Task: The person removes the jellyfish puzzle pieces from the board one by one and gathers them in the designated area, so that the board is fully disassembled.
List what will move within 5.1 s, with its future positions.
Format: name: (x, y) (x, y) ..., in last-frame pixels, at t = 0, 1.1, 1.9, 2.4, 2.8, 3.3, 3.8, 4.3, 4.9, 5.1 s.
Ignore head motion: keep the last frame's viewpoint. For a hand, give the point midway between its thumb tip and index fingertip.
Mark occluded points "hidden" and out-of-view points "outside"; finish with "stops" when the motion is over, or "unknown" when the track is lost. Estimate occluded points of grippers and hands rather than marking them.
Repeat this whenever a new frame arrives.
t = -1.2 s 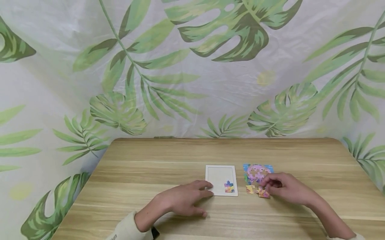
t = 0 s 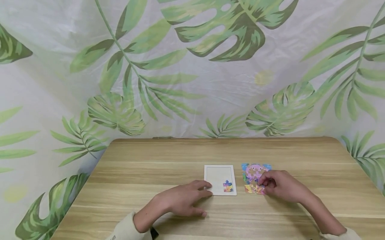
blue, purple and orange puzzle corner piece: (228, 187) (228, 187) (228, 187) (228, 187) (228, 187) (228, 187) (229, 188) (230, 188) (231, 187) (237, 188)
right hand: (253, 188) (253, 188) (238, 185) (229, 184) (224, 183) (221, 185) (222, 187) (221, 185) (225, 184) (230, 183)

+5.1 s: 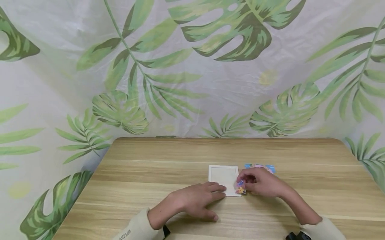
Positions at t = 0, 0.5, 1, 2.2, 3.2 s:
blue, purple and orange puzzle corner piece: (241, 188) (254, 189) (269, 190) (276, 189) hidden
right hand: (233, 184) (245, 184) (259, 186) (266, 186) unknown

